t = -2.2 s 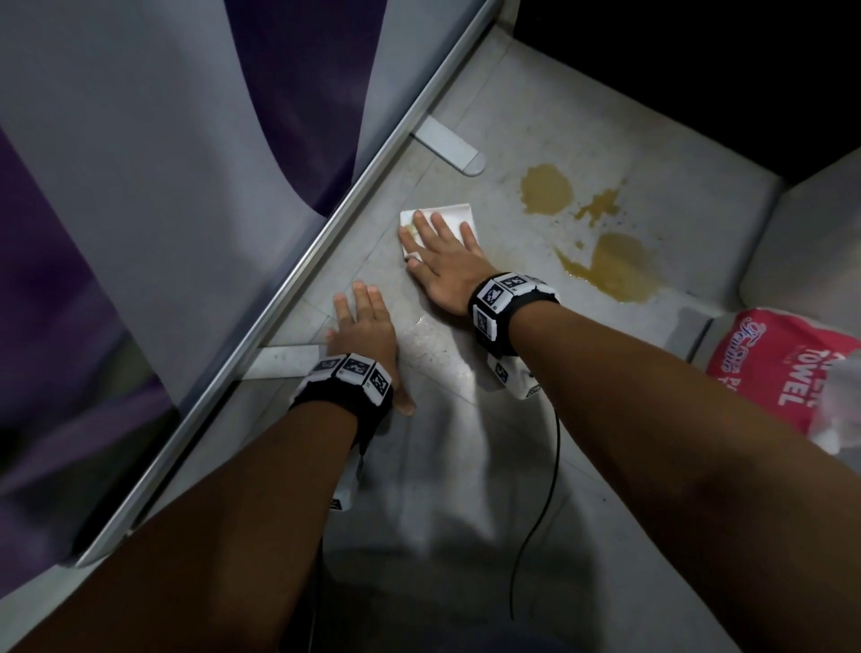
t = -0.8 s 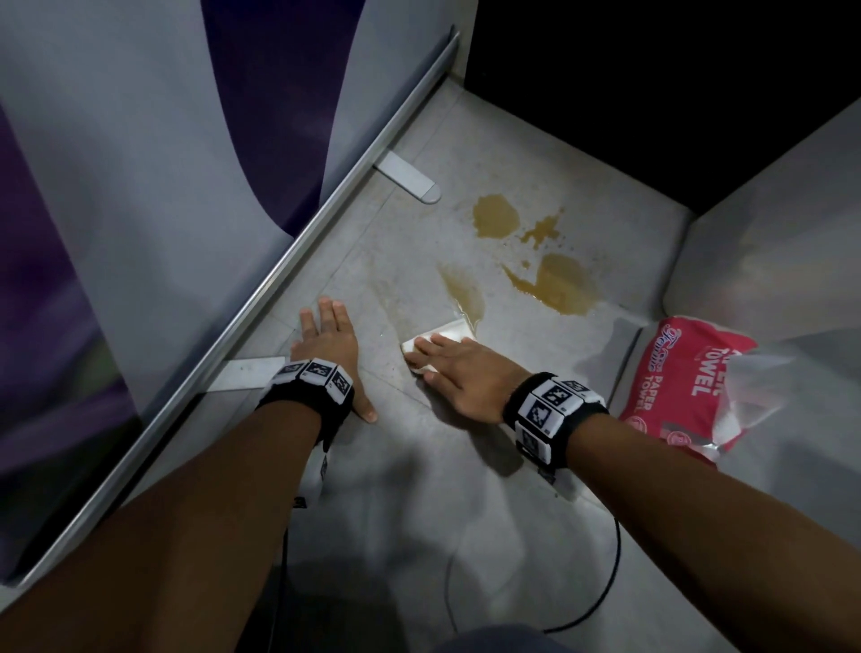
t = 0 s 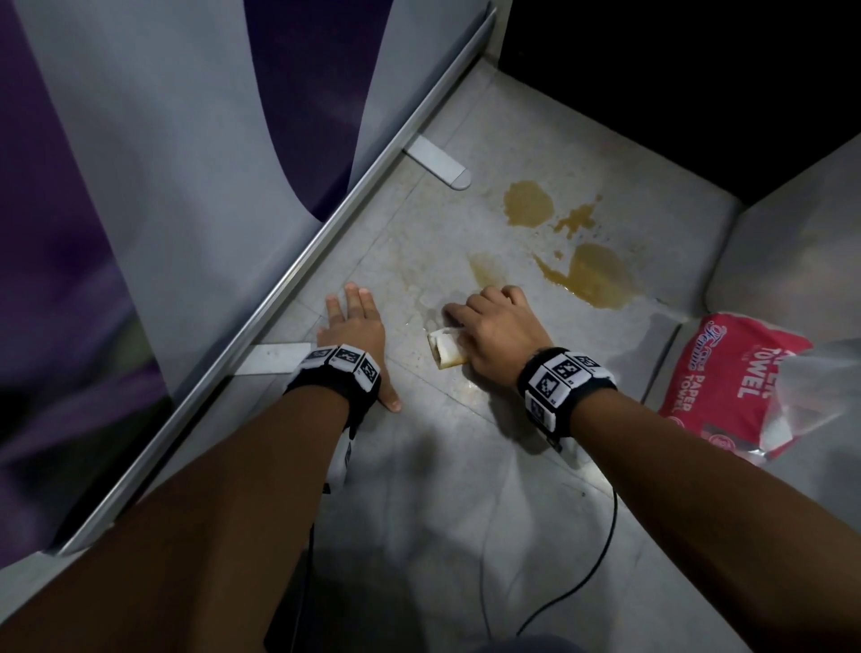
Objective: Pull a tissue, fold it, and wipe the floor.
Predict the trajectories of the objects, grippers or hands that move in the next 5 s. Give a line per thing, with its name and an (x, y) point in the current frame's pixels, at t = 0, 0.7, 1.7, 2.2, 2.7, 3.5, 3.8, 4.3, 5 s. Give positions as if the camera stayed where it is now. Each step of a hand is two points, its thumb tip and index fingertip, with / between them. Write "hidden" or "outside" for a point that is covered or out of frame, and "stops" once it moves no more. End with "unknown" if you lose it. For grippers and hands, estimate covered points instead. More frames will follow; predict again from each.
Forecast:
white paper tissue: (451, 346) (462, 249) (477, 271) (430, 294) (473, 334) (489, 309) (481, 338) (463, 364) (451, 393)
right hand: (469, 349)/(457, 320) (473, 254)/(471, 246) (470, 305)/(466, 269) (431, 318)/(409, 296) (486, 359)/(463, 350) (480, 334)/(472, 309) (469, 371)/(466, 345) (477, 380)/(470, 350) (469, 403)/(457, 399)

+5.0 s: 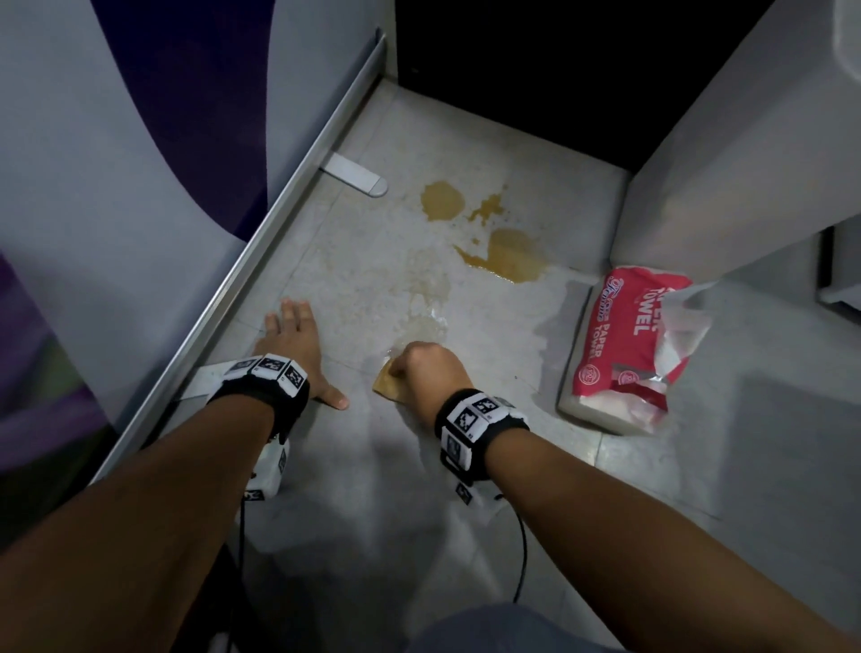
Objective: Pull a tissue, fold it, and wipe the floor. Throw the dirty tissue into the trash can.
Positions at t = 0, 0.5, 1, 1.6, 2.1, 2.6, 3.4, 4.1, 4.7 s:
white paper tissue: (393, 381) (566, 158) outside hidden hidden hidden hidden hidden hidden
white paper tissue: (683, 327) (683, 327) (683, 327) (683, 327) (701, 316) (796, 234) (577, 165) (558, 128) (539, 208)
left hand: (345, 407)/(298, 298) (443, 265)/(437, 194) (849, 120)/outside (796, 194)/outside (782, 192)/outside (746, 158)/(814, 133) (549, 146)/(559, 130) (474, 124)/(486, 128) (517, 178)/(517, 201)
right hand: (411, 387)/(400, 386) (579, 176)/(583, 150) outside (834, 204)/(827, 221) (717, 320)/(692, 316) outside/(847, 196) (618, 76)/(619, 67) (630, 166)/(620, 150) (596, 160)/(573, 146)

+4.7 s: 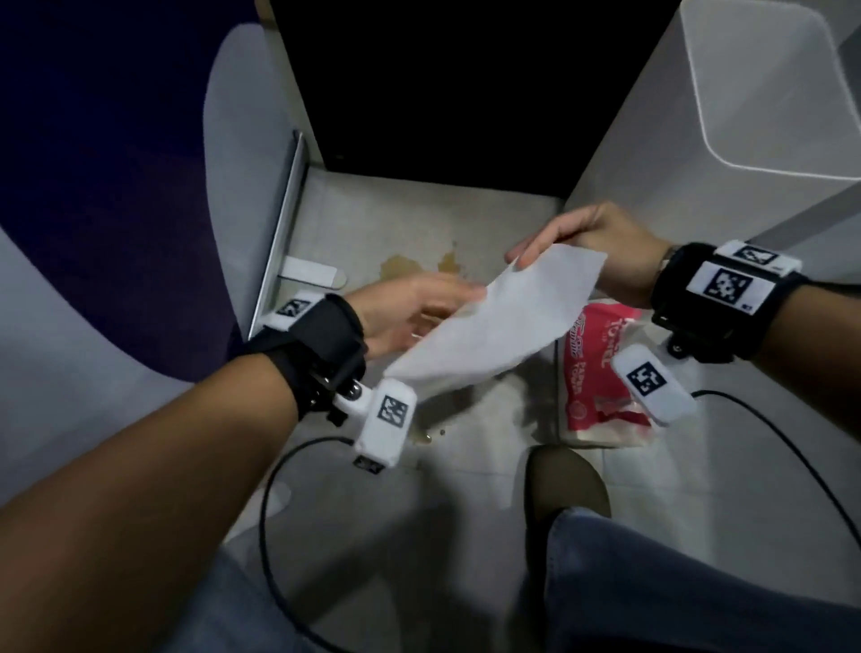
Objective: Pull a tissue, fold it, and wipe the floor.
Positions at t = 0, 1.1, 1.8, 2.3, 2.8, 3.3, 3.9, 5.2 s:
white paper tissue: (504, 318) (494, 344) (529, 304) (499, 298) (514, 293) (483, 248) (399, 245) (408, 358)
left hand: (480, 303)/(483, 312) (470, 310)/(473, 310) (407, 353)/(398, 336) (344, 421)/(327, 355) (350, 423)/(327, 347) (349, 419)/(329, 345) (347, 418)/(329, 344) (348, 425)/(328, 345)
right hand: (539, 259)/(518, 259) (521, 297)/(501, 294) (521, 287)/(530, 292) (511, 322)/(506, 283) (492, 306)/(502, 282) (460, 258)/(472, 237) (378, 262)/(383, 238) (396, 386)/(384, 353)

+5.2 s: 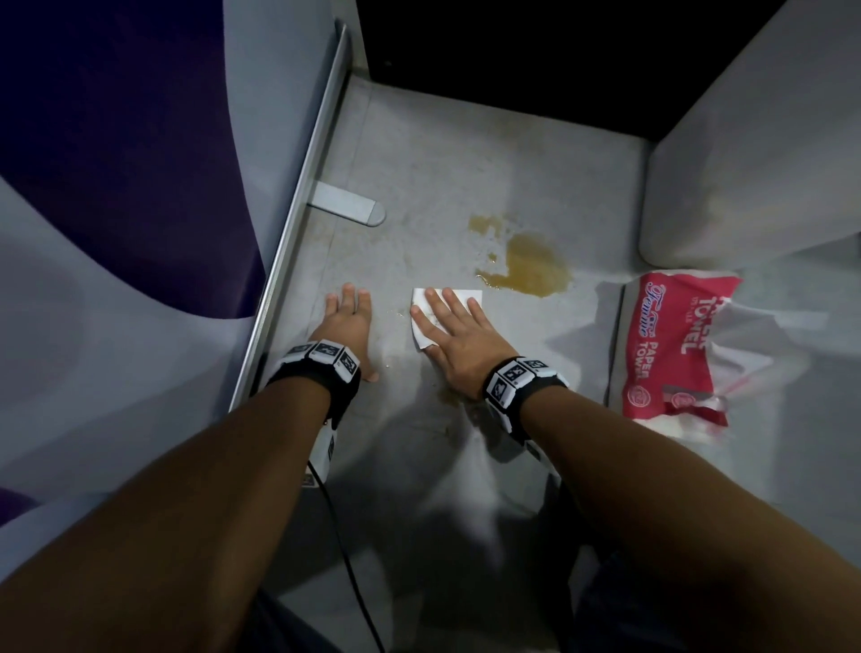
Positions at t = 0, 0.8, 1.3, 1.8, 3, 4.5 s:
white paper tissue: (445, 315) (451, 389) (449, 395) (433, 405) (399, 261) (414, 284)
right hand: (429, 344)/(419, 306) (427, 426)/(421, 378) (437, 421)/(440, 378) (441, 425)/(435, 398) (414, 268)/(404, 257) (404, 309)/(393, 278)

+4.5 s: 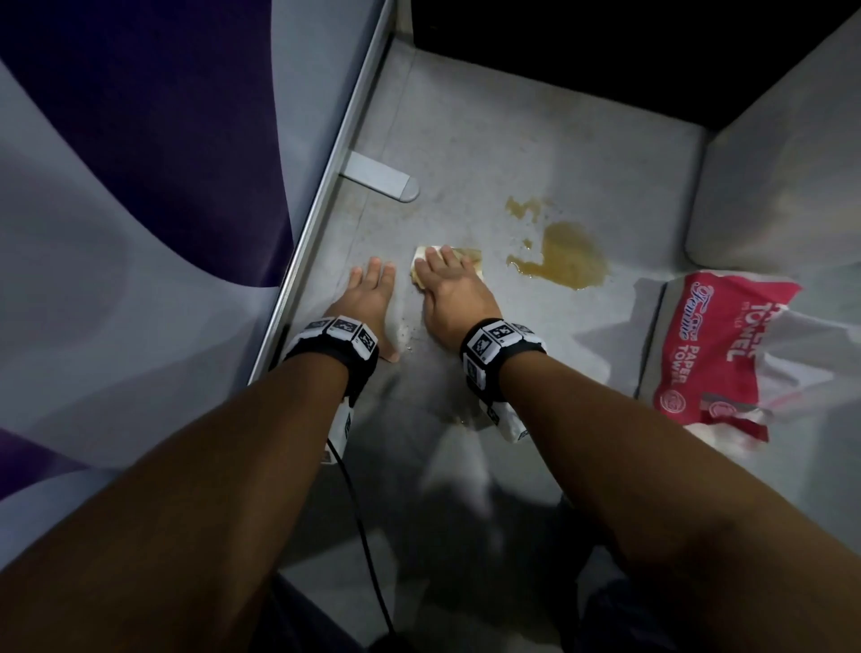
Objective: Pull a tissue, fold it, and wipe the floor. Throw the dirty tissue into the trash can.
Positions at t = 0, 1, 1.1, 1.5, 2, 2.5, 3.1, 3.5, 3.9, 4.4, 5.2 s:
white paper tissue: (444, 265) (474, 387) (481, 392) (478, 404) (447, 440) (476, 382) (510, 364) (512, 353) (489, 391) (406, 448) (559, 267)
left hand: (394, 360)/(383, 264) (367, 339)/(387, 268) (369, 340)/(387, 268) (375, 350)/(385, 269) (378, 350)/(386, 267) (379, 349)/(386, 267) (376, 343)/(387, 268) (373, 349)/(387, 268) (376, 348)/(387, 268) (373, 350)/(387, 267) (378, 344)/(387, 267)
right hand: (431, 290)/(422, 258) (478, 419)/(450, 400) (482, 428)/(458, 401) (458, 468)/(446, 421) (450, 453)/(435, 430) (491, 377)/(508, 352) (522, 357)/(522, 338) (501, 392)/(502, 361) (488, 435)/(477, 402) (414, 475)/(405, 460) (566, 281)/(549, 264)

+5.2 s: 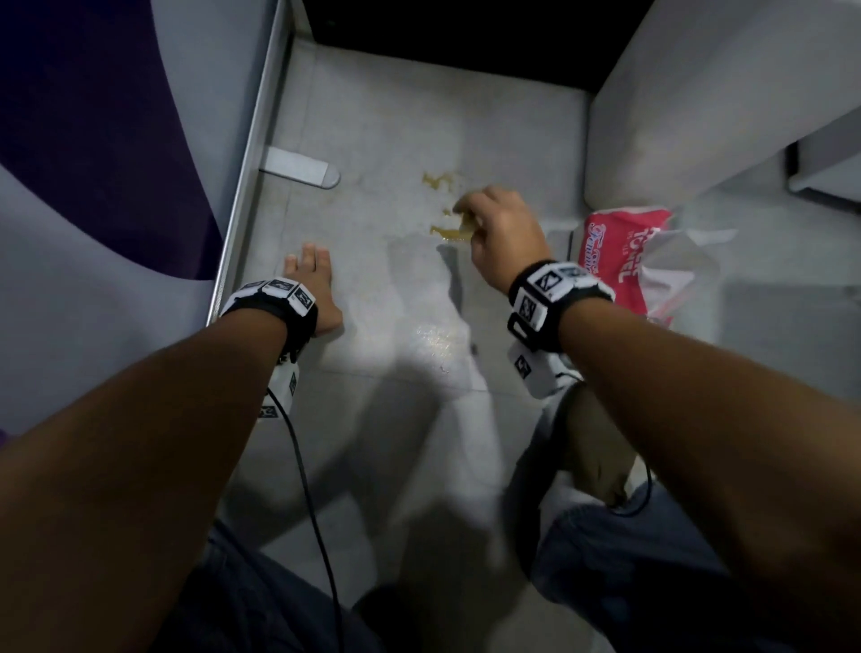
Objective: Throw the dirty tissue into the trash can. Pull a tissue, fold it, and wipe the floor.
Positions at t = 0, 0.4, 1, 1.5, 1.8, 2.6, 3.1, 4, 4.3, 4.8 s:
white paper tissue: (468, 222) outside outside hidden hidden hidden hidden hidden hidden hidden
white paper tissue: (679, 265) (679, 265) (679, 265) (679, 265) (679, 265) (741, 203) (498, 151) (428, 196) (470, 249) (477, 173)
left hand: (322, 323)/(320, 251) (343, 286)/(326, 281) outside (840, 50)/outside (772, 112)/outside (634, 328)/(609, 272) (474, 82)/(513, 110) (440, 184)/(425, 133) (464, 228)/(483, 190) (471, 180)/(462, 179)
right hand: (476, 233)/(460, 222) outside outside outside (803, 126)/(840, 183) (758, 117)/(801, 191) (576, 120)/(590, 103) (489, 206)/(491, 200) (492, 210)/(486, 203) (500, 165)/(508, 178)

